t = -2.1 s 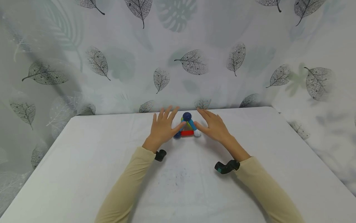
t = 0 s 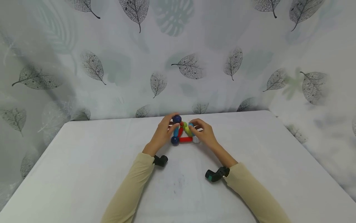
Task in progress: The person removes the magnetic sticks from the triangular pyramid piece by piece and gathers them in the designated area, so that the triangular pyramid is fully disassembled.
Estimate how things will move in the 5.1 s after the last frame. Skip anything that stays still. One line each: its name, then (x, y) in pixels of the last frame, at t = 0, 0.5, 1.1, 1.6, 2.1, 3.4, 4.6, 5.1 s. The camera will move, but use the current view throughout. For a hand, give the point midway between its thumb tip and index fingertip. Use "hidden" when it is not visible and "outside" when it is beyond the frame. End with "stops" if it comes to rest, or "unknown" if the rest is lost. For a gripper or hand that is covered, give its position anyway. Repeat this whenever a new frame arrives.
dark blue magnetic ball: (177, 119) (167, 120) (163, 128) stops
light blue magnetic stick: (176, 131) (171, 131) (169, 135) stops
light blue magnetic stick: (192, 126) (192, 127) (193, 127) (193, 127) (197, 128) (205, 134) stops
red magnetic stick: (181, 123) (176, 123) (174, 128) stops
left hand: (181, 120) (170, 120) (165, 128) stops
right hand: (191, 125) (191, 125) (191, 126) (191, 126) (197, 124) (203, 128) (172, 129) (170, 128)

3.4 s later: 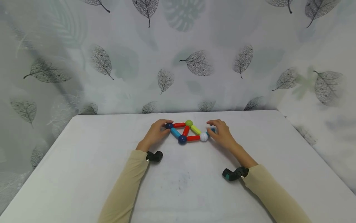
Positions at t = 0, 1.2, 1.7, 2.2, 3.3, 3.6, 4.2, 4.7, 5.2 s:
dark blue magnetic ball: (169, 126) (167, 126) (167, 126) (168, 126) (167, 127) (165, 126) (160, 123) (156, 124) (161, 126)
left hand: (172, 126) (172, 126) (172, 126) (172, 126) (171, 127) (170, 127) (164, 124) (159, 124) (160, 123)
right hand: (209, 126) (179, 126) (176, 125) (176, 125) (178, 125) stops

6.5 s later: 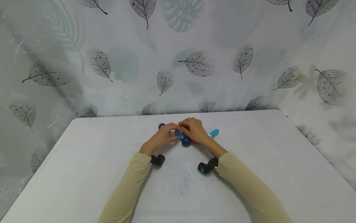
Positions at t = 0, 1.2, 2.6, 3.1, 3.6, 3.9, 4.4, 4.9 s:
light blue magnetic stick: (179, 134) (179, 137) (176, 136) (169, 136) (158, 137) (152, 138) (148, 137) (148, 137)
left hand: (182, 135) (184, 140) (183, 139) (177, 138) (166, 139) (159, 140) (154, 138) (154, 138)
right hand: (181, 126) (184, 142) stops

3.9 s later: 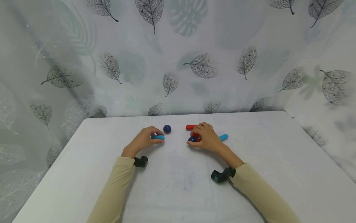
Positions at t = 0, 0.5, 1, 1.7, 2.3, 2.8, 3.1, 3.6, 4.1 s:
magnetic stick-and-ball structure: (197, 136) (197, 135) (197, 135) (200, 135) (201, 138) (202, 138) (203, 138) (202, 141) (203, 141)
dark blue magnetic ball: (192, 140) (192, 140) (192, 140) (195, 144) (195, 144) (195, 144) (195, 144) (195, 150) (195, 150)
left hand: (165, 139) (160, 138) (160, 138) (161, 132) (174, 132) (189, 135) (193, 134) stops
right hand: (191, 140) (191, 140) (191, 140) (197, 129) (200, 128) (201, 128) (201, 128) (198, 131) (198, 131)

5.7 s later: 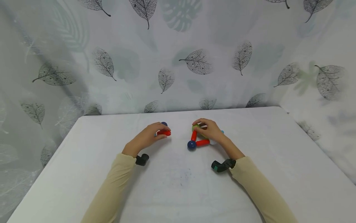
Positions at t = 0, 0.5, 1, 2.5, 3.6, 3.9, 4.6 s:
red magnetic stick: (164, 133) (153, 136) (149, 137) hidden (148, 138) stops
left hand: (170, 135) (157, 137) (154, 139) (165, 136) (191, 144) stops
right hand: (195, 127) (195, 127) (195, 127) (195, 127) (194, 126) (194, 127) (192, 137)

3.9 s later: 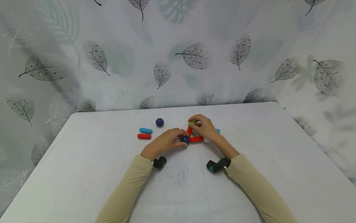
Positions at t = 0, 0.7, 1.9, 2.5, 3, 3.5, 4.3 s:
dark blue magnetic ball: (185, 140) (185, 140) (183, 138) (182, 135) (183, 134) (177, 127) (166, 119)
left hand: (189, 142) (189, 141) (186, 138) (186, 135) (186, 135) (180, 128) (170, 120)
right hand: (191, 123) (189, 133) (190, 133) (191, 137) stops

